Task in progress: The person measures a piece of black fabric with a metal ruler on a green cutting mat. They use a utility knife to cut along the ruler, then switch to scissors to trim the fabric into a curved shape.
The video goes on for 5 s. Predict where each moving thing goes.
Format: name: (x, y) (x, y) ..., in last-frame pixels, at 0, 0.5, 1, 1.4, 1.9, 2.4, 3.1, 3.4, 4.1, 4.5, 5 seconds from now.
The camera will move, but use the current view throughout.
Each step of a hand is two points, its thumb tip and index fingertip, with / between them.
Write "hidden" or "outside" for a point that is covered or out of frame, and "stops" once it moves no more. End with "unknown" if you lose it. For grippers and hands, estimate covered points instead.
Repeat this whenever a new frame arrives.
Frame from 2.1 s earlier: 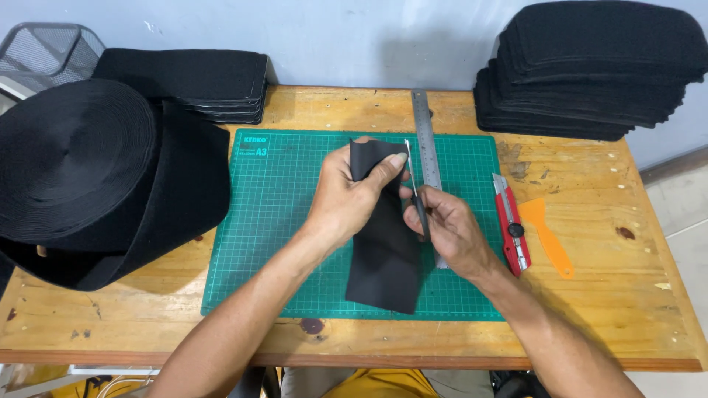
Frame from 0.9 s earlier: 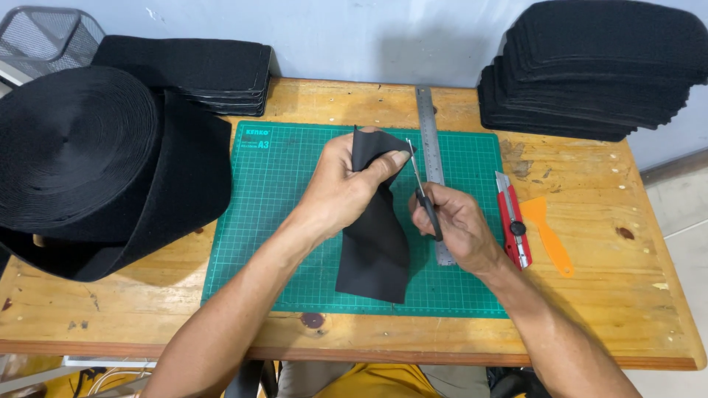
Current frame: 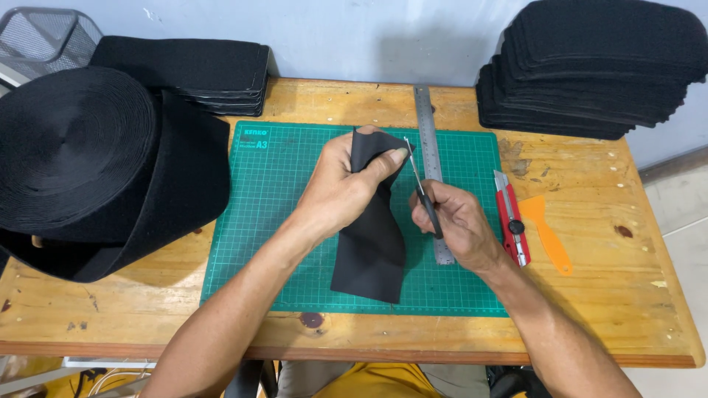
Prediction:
black fabric strip: (372, 219) (397, 226) (400, 227) (401, 230) (403, 234) (403, 235) (399, 231) (398, 231) (391, 230) (387, 228) (381, 225)
left hand: (399, 148)/(401, 162) (406, 155)/(410, 163) (408, 156)/(413, 164) (408, 158)/(414, 165) (414, 162)/(420, 168) (413, 162)/(421, 167) (414, 162)/(420, 167) (414, 163)/(422, 168) (413, 163)/(418, 170) (412, 164)/(415, 172) (410, 160)/(409, 171)
right hand: (410, 207)/(419, 223) (408, 204)/(414, 221) (408, 206)/(413, 223) (405, 208)/(409, 225) (411, 210)/(408, 222) (406, 201)/(402, 214) (409, 205)/(409, 218) (408, 205)/(407, 221) (413, 212)/(414, 229) stops

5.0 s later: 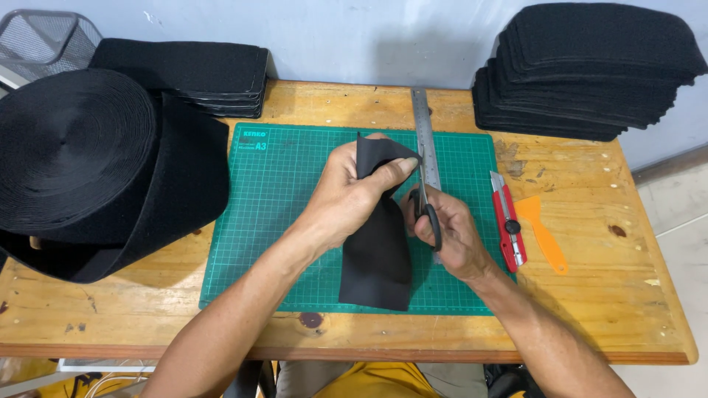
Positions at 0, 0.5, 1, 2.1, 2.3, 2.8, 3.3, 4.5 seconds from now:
black fabric strip: (381, 224) (377, 225) (378, 223) (380, 224) (380, 226) (373, 223) (359, 223) (342, 224)
black-handled scissors: (423, 192) (420, 192) (417, 191) (420, 193) (421, 194) (420, 195) (415, 197) (410, 201)
left hand: (408, 161)/(408, 172) (406, 160)/(406, 170) (406, 158)/(407, 167) (406, 162)/(407, 172) (406, 164)/(407, 172) (404, 164)/(404, 173) (397, 168)/(394, 179) (392, 171)/(386, 181)

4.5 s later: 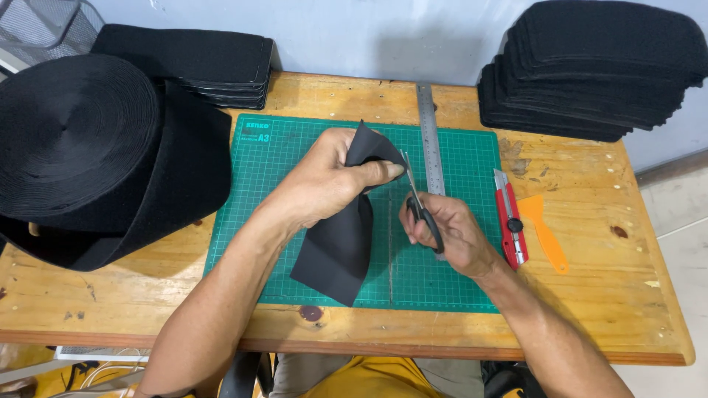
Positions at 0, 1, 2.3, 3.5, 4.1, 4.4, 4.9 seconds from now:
black fabric strip: (347, 217) (345, 215) (395, 219) (398, 221) (398, 220) stops
black-handled scissors: (415, 196) (441, 179) (426, 186) (423, 185) (420, 185) (421, 185) (454, 167)
left hand: (399, 165)/(392, 175) (393, 158)/(386, 166) (414, 152)/(420, 157) (412, 151)/(414, 164) (409, 151)/(413, 162) (408, 150)/(411, 161) (404, 145)/(405, 144)
right hand: (412, 221)/(409, 237) (433, 196)/(430, 216) (419, 207)/(416, 222) (414, 202)/(414, 217) (411, 203)/(413, 219) (412, 202)/(415, 220) (441, 180)/(429, 202)

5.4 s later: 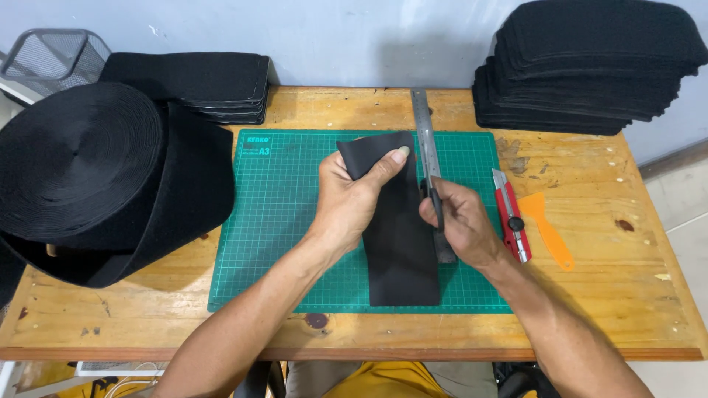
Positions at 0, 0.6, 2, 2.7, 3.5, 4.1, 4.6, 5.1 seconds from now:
black fabric strip: (395, 220) (396, 224) (395, 221) (398, 225) (381, 220) (363, 222) (360, 222) (353, 222)
black-handled scissors: (428, 178) (424, 186) (423, 186) (426, 188) (432, 182) (419, 194) (414, 194) (413, 197)
left hand: (404, 152)/(401, 148) (405, 159)/(403, 153) (401, 158)/(398, 152) (405, 161)/(403, 156) (401, 153)/(404, 155) (391, 164)/(394, 173) (388, 167)/(388, 178) (383, 167)/(383, 179)
right hand: (421, 198)/(424, 216) (411, 203)/(422, 221) (411, 201)/(423, 223) (413, 202)/(422, 222) (426, 199)/(424, 220) (416, 213)/(419, 233) (407, 215)/(418, 233) (405, 217)/(418, 235)

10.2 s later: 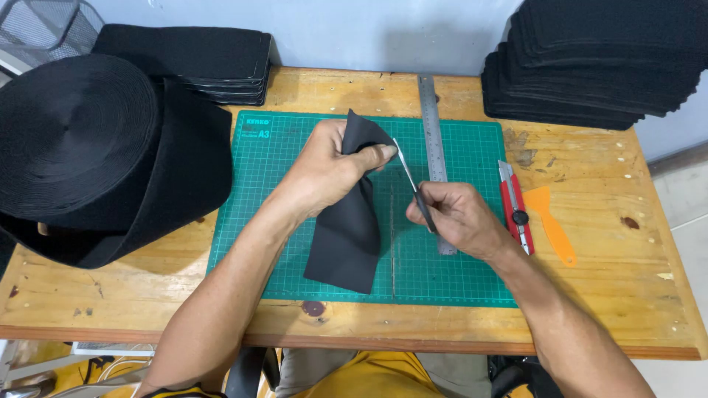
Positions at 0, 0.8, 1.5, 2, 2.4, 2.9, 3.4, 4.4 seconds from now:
black fabric strip: (350, 206) (354, 212) (360, 210) (381, 230) (382, 234) (372, 209) (380, 212) (377, 227)
black-handled scissors: (415, 188) (417, 176) (419, 174) (496, 136) (457, 143) (513, 124) (479, 151) (446, 151)
left hand: (386, 151)/(385, 161) (407, 152)/(401, 151) (408, 159)/(403, 146) (425, 171)/(417, 173) (428, 176)/(420, 182) (398, 126)/(388, 137) (406, 146)/(396, 146) (418, 182)/(403, 161)
right hand: (400, 206)/(420, 225) (418, 199)/(445, 175) (419, 196)/(448, 166) (463, 160)/(476, 143) (438, 170)/(467, 141) (490, 135)/(493, 142) (456, 161)/(467, 143) (432, 177)/(457, 149)

